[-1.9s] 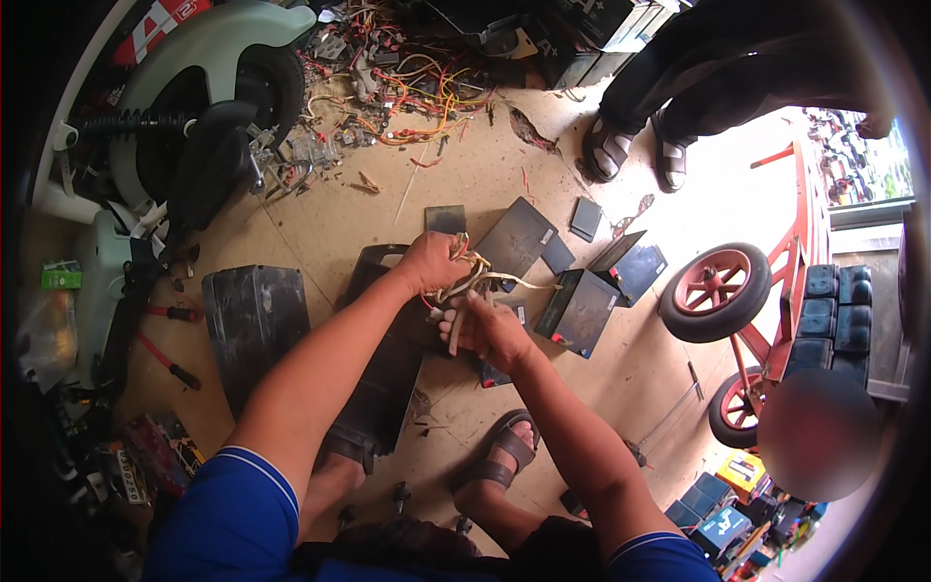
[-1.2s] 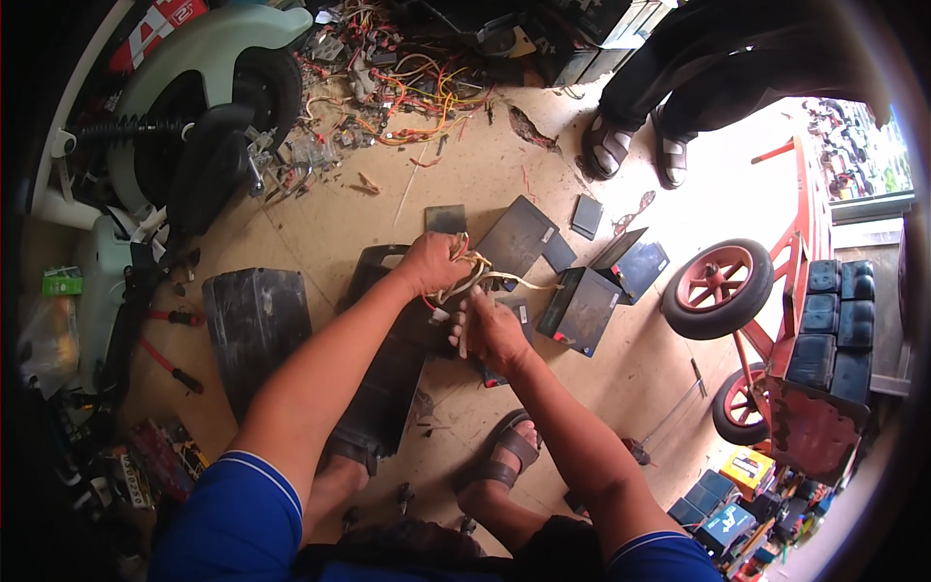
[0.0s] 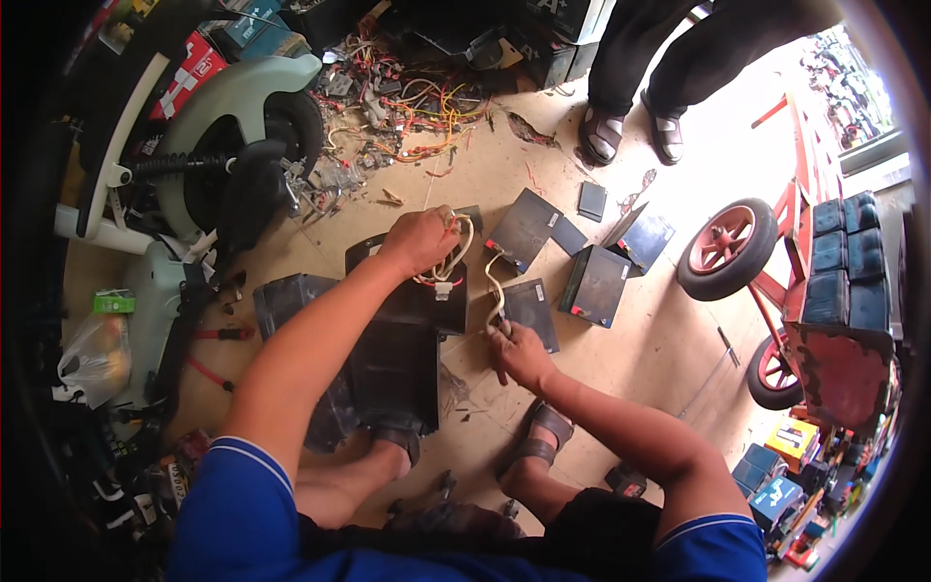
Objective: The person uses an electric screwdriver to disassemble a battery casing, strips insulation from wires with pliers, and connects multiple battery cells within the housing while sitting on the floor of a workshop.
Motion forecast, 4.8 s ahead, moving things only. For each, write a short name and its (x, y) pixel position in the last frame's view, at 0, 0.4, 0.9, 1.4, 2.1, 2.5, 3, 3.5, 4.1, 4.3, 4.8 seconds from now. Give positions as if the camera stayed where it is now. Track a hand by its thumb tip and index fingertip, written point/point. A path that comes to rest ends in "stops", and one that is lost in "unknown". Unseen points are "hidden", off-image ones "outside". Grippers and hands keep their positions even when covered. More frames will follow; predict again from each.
bundle of cream and red wires: (452, 252) (470, 314) (462, 538) (282, 420) (262, 221) (260, 231) (265, 215) (243, 228) (229, 285) (242, 280) (179, 319)
pliers with worn red handles: (500, 343) (520, 267) (558, 341) (598, 425) (711, 342) (738, 321) hidden hidden (771, 306) (779, 301) (785, 361)
black plastic battery casing with handle: (402, 335) (347, 406) outside outside (353, 459) (422, 436) (453, 460) (432, 502) (412, 549) (430, 542) (283, 466)
short cream wire: (496, 290) (521, 262) hidden hidden hidden hidden hidden hidden hidden hidden hidden
left hand: (452, 232)/(442, 226) (466, 302)/(521, 252) (478, 522)/(522, 525) (198, 360)/(192, 301) (218, 219)/(234, 207) (247, 215)/(252, 218) (216, 200)/(242, 200) (211, 210)/(229, 211) (198, 249)/(218, 257) (206, 247)/(230, 256) (123, 268)/(143, 279)
right hand: (489, 334)/(493, 346) (503, 322)/(515, 313) (555, 512)/(563, 494) (607, 459)/(622, 422) (656, 365)/(687, 343) (687, 350)/(705, 331) (697, 343)/(683, 312) (704, 365)/(689, 351) (731, 335)/(728, 299) (738, 320)/(735, 292) (754, 348)/(734, 360)

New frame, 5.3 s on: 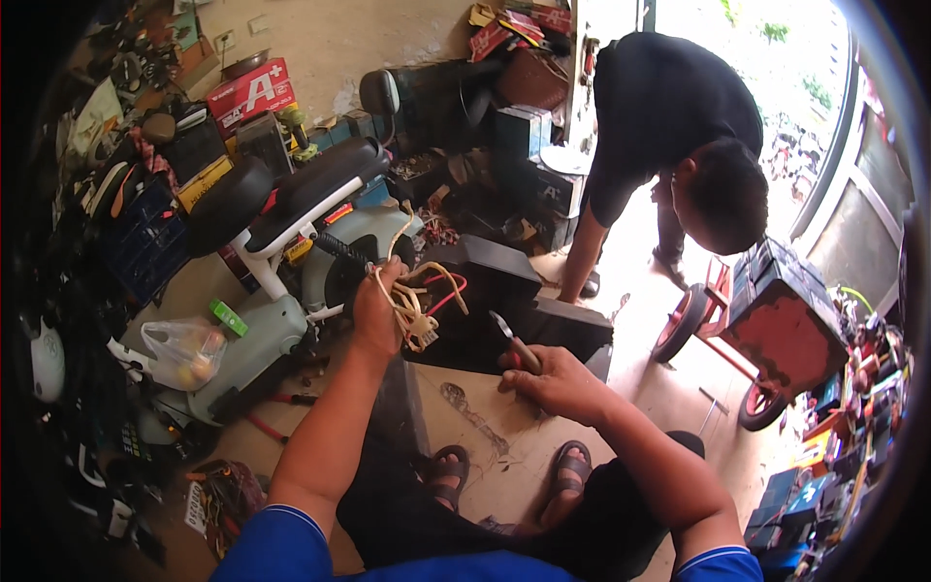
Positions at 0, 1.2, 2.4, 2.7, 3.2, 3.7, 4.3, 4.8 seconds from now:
bundle of cream and red wires: (415, 301) (429, 320) (418, 312) (421, 310) (423, 311) (420, 312) (425, 322) (433, 326)
pliers with worn red handles: (518, 346) (499, 352) stops
black plastic battery casing with handle: (492, 313) (506, 373) (502, 362) stops
left hand: (391, 260)/(404, 272) (433, 280)/(442, 292) (419, 279)/(439, 291) (412, 278)/(443, 274) (425, 277)/(440, 285) (425, 278)/(440, 287) (434, 284)/(445, 304) (438, 283)/(446, 304)
right hand: (511, 368)/(505, 365) (494, 364)/(493, 377) (485, 356)/(479, 369) (484, 353)/(482, 373) (483, 352)/(474, 368) (482, 350)/(482, 376) (476, 351)/(486, 382) (483, 359)/(485, 372)

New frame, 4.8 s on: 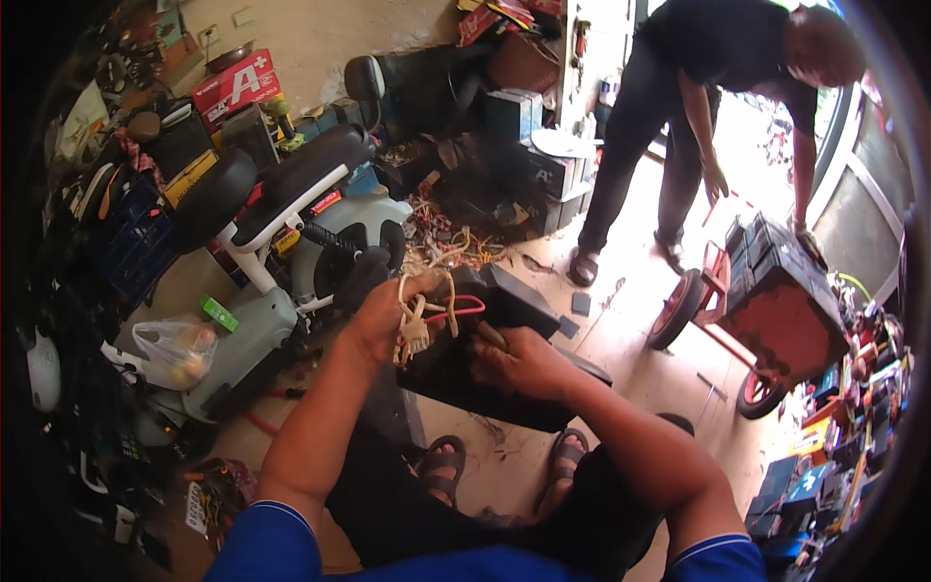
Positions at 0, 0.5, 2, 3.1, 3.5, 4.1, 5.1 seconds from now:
left hand: (427, 267)/(436, 289) (415, 265)/(436, 270) (408, 268)/(431, 271) (418, 268)/(427, 280) (418, 269)/(430, 282) (422, 266)/(434, 282) (415, 266)/(437, 272)

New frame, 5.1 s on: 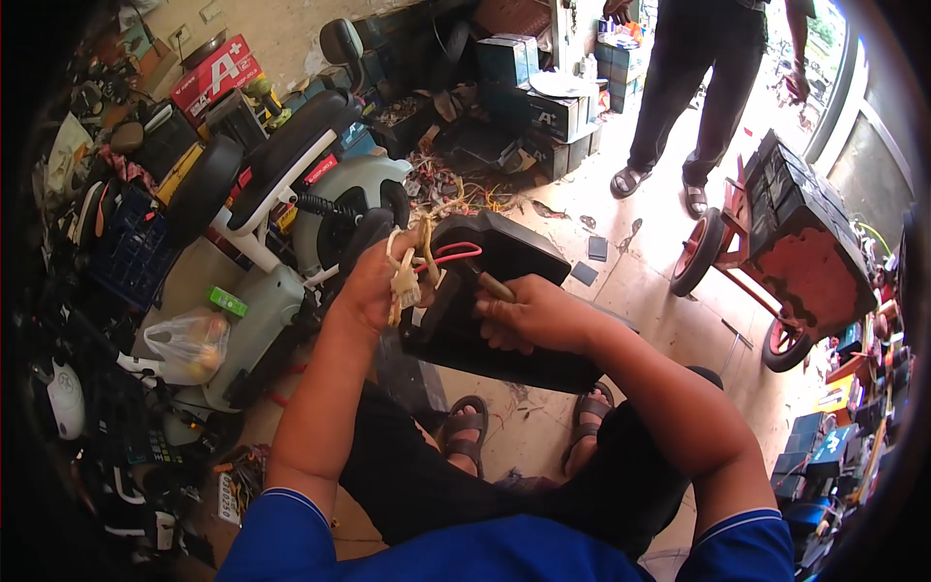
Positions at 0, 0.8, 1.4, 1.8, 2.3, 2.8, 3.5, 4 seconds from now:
bundle of cream and red wires: (412, 268) (411, 263) (412, 280) (416, 282) (427, 282) (442, 282) (471, 283) (444, 270)
pliers with worn red handles: (490, 287) (483, 279) (488, 287) (493, 287) (495, 286) (502, 293) (521, 290) (497, 287)
black plastic battery casing with handle: (506, 303) (502, 297) (488, 274) (494, 281) (491, 277) (479, 293) (492, 296) (475, 279)
left hand: (409, 225)/(434, 228) (409, 223)/(423, 238) (407, 220)/(419, 238) (415, 223)/(427, 243) (418, 222)/(438, 243) (431, 227)/(446, 246) (446, 233)/(459, 252) (415, 222)/(430, 236)
right hand: (483, 303)/(493, 323) (475, 296)/(500, 303) (474, 298)/(488, 320) (479, 298)/(490, 318) (484, 295)/(495, 309) (476, 292)/(495, 318) (497, 301)/(507, 305) (478, 296)/(500, 321)

